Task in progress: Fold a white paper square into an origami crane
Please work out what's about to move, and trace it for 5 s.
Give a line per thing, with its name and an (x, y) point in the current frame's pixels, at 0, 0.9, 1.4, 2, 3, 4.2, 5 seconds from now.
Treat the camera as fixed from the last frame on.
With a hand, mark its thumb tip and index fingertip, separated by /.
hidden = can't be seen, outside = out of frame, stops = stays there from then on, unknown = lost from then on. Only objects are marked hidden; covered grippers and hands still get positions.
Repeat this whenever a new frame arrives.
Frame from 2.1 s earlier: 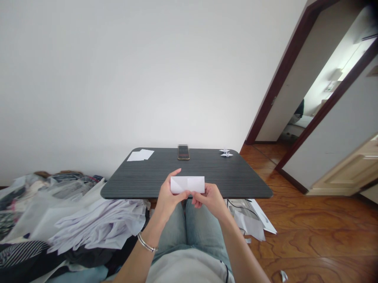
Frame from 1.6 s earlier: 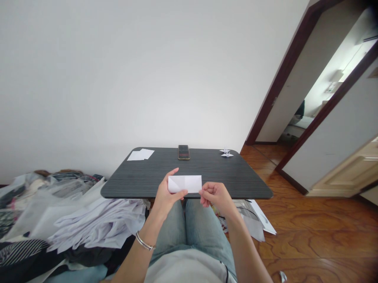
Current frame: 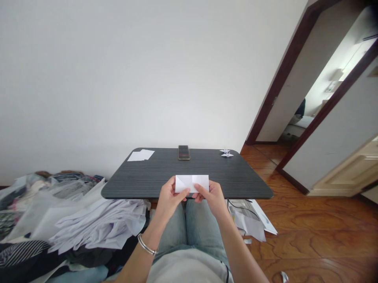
left hand: (191, 189)/(187, 181) (190, 187)/(185, 181) (189, 187)/(185, 182) (191, 193)/(183, 177) (181, 185)/(178, 177) (176, 187)/(175, 191) (186, 190)/(182, 199)
right hand: (195, 184)/(196, 191) (201, 180)/(195, 192) (192, 186)/(193, 197) (192, 187)/(192, 198) (194, 185)/(195, 197) (196, 184)/(198, 196) (190, 193)/(193, 202)

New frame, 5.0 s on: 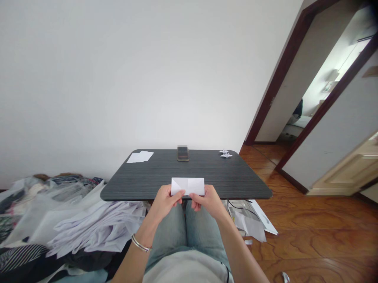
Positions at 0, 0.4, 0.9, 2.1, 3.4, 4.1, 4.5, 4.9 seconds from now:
folded white paper square: (188, 186) (183, 185) (183, 183) (186, 182) stops
left hand: (185, 191)/(181, 200) (181, 189)/(177, 198) (183, 188)/(179, 197) (179, 182)/(177, 174) (184, 182)/(184, 180) (182, 181)/(182, 178) (181, 181)/(180, 173) (181, 183)/(182, 177)
right hand: (189, 194)/(192, 203) (195, 192)/(199, 197) (193, 187)/(195, 195) (192, 181)/(193, 187) (195, 177)/(194, 172) (194, 184)/(193, 181) (197, 177)/(197, 171) (197, 178)/(198, 177)

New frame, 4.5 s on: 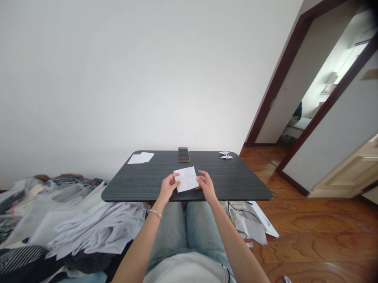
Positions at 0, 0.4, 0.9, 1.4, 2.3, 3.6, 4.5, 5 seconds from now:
folded white paper square: (187, 179) (188, 181) (185, 184) (184, 179) (187, 182) (187, 186) (186, 187) (184, 191)
left hand: (181, 182)/(180, 174) (182, 184)/(182, 178) (178, 182)/(180, 180) (175, 177)/(174, 170) (183, 182)/(183, 180) (186, 186)/(185, 189) (185, 185)/(184, 189) (183, 183)/(182, 187)
right hand: (198, 179)/(198, 172) (197, 179)/(198, 178) (195, 180)/(195, 180) (196, 179)/(195, 180) (191, 183)/(191, 184) (187, 186)/(189, 188) (189, 184)/(191, 186) (186, 189)/(188, 191)

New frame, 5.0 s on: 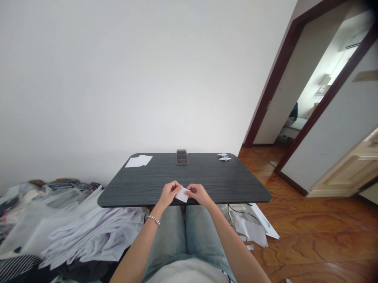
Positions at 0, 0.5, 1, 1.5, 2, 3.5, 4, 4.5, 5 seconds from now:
folded white paper square: (183, 194) (188, 188) (186, 186) (183, 188) (185, 186) (186, 188) (185, 189) (185, 190) (188, 191)
left hand: (182, 186)/(181, 191) (185, 189)/(184, 187) (185, 188)/(181, 191) (183, 185)/(178, 192) (186, 189)/(183, 192) (183, 188)/(184, 180) (182, 188)/(184, 184) (183, 188)/(185, 187) (186, 188)/(187, 187)
right hand: (184, 192)/(187, 194) (189, 186)/(192, 191) (188, 189)/(190, 192) (185, 191)/(188, 195) (189, 185)/(191, 190) (189, 187)/(189, 186) (190, 187)/(189, 185) (190, 187)/(191, 188) (192, 188)/(192, 188)

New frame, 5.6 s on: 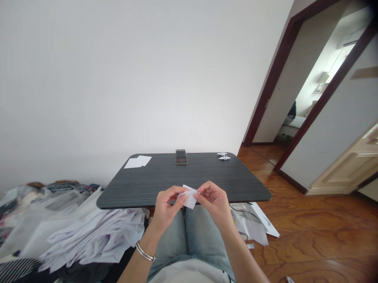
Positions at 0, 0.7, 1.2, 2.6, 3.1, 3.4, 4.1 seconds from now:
folded white paper square: (190, 197) (190, 194) (191, 193) (190, 189) (192, 186) (193, 190) (193, 193)
left hand: (187, 195)/(190, 193) (186, 191)/(180, 177) (186, 189)/(183, 178) (192, 198)/(190, 186) (188, 194)/(189, 194) stops
right hand: (195, 194)/(199, 194) (197, 191)/(198, 187) (199, 189)/(198, 196) (195, 193)/(198, 181) (199, 189)/(197, 191) (198, 188)/(197, 192) (198, 188)/(200, 196)

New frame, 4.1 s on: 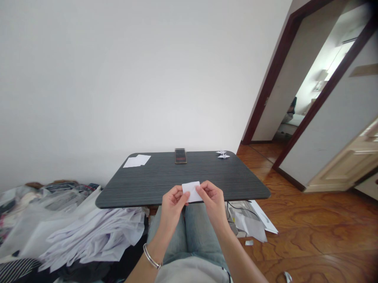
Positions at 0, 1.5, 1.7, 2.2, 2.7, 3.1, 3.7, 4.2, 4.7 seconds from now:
folded white paper square: (192, 192) (190, 195) (190, 195) (188, 193) (189, 193) (189, 190) (187, 186) stops
left hand: (191, 191)/(190, 193) (185, 189)/(186, 185) (186, 189)/(184, 183) (186, 189)/(182, 188) (185, 188)/(180, 193) (189, 190)/(183, 184) (186, 189)/(181, 182) (188, 190)/(182, 182) (192, 194)/(184, 182)

